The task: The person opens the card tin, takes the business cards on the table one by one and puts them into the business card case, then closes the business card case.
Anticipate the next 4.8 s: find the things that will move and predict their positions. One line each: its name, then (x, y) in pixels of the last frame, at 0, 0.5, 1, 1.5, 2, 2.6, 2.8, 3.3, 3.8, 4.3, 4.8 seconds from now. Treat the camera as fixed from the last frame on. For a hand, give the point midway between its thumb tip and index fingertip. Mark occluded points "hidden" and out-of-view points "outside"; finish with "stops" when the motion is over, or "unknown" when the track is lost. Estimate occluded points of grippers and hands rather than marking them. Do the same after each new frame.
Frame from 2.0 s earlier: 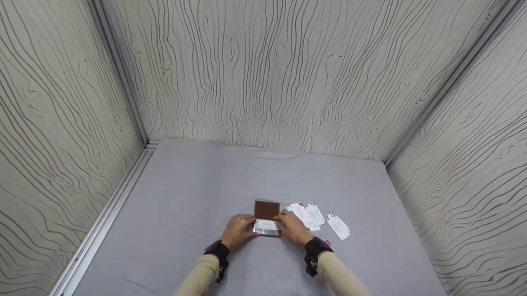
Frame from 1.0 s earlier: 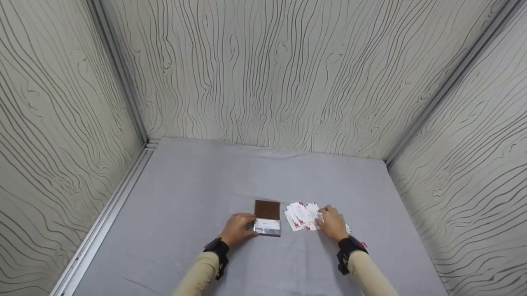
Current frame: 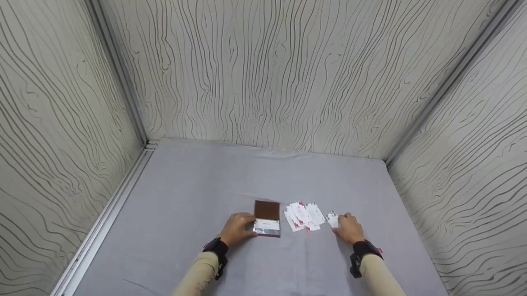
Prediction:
white business card with dark marks: (334, 221) (336, 222) (337, 221) (337, 221) (336, 219) (320, 212) (311, 211) (293, 213) (279, 215) (270, 218) (268, 219)
right hand: (343, 232) (345, 233) (346, 233) (346, 230) (349, 222) (331, 215) (323, 214) (305, 214) (290, 215) (282, 218) (279, 219)

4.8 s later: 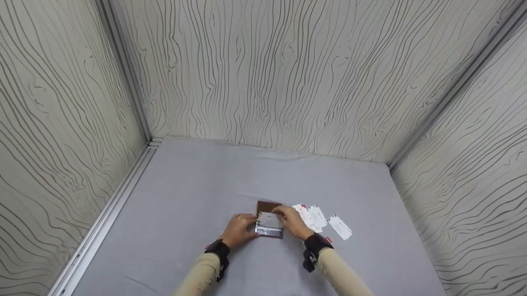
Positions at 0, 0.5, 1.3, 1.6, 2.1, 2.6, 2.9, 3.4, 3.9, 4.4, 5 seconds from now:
right hand: (282, 221) (279, 224) (279, 228) (279, 229) (281, 228) (293, 225) (302, 223) (311, 225) stops

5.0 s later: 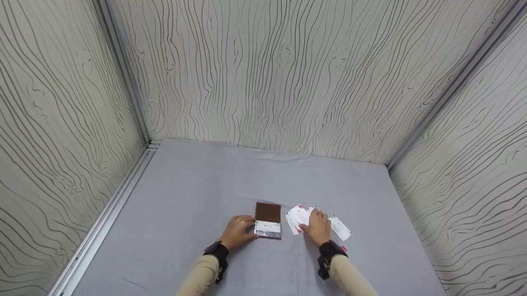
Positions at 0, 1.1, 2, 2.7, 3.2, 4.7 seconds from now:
white business card with red marks: (304, 215) (291, 212) (270, 220) (266, 224) stops
right hand: (313, 226) (306, 217) (284, 222) (280, 226) stops

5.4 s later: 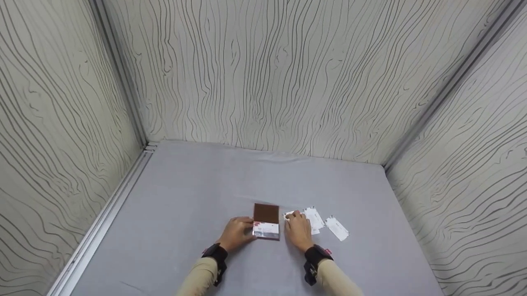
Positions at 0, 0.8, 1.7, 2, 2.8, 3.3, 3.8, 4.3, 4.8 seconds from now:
white business card with red marks: (298, 219) (298, 218) (300, 219) (299, 218) (293, 215) (282, 212) (277, 213) (268, 215) (267, 221)
right hand: (292, 226) (304, 230) (308, 233) (308, 230) (307, 222) (297, 219) (293, 220) (285, 222) (282, 225)

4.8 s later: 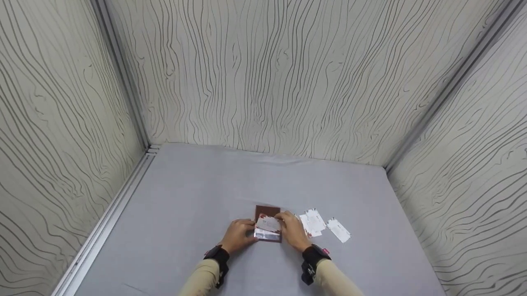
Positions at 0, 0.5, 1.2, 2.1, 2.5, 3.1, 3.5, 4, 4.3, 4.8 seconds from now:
right hand: (284, 226) (281, 229) (279, 233) (277, 234) (281, 234) (296, 235) (313, 237) (331, 236) (339, 237) (349, 241)

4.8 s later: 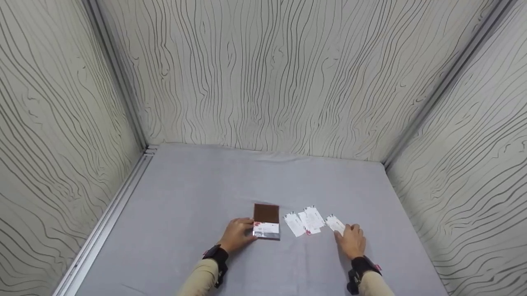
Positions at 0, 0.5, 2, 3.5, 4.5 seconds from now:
white business card with dark marks: (336, 225) (337, 227) (327, 216) (284, 216) (267, 222)
right hand: (348, 237) (350, 240) (343, 224) (300, 221) (283, 225)

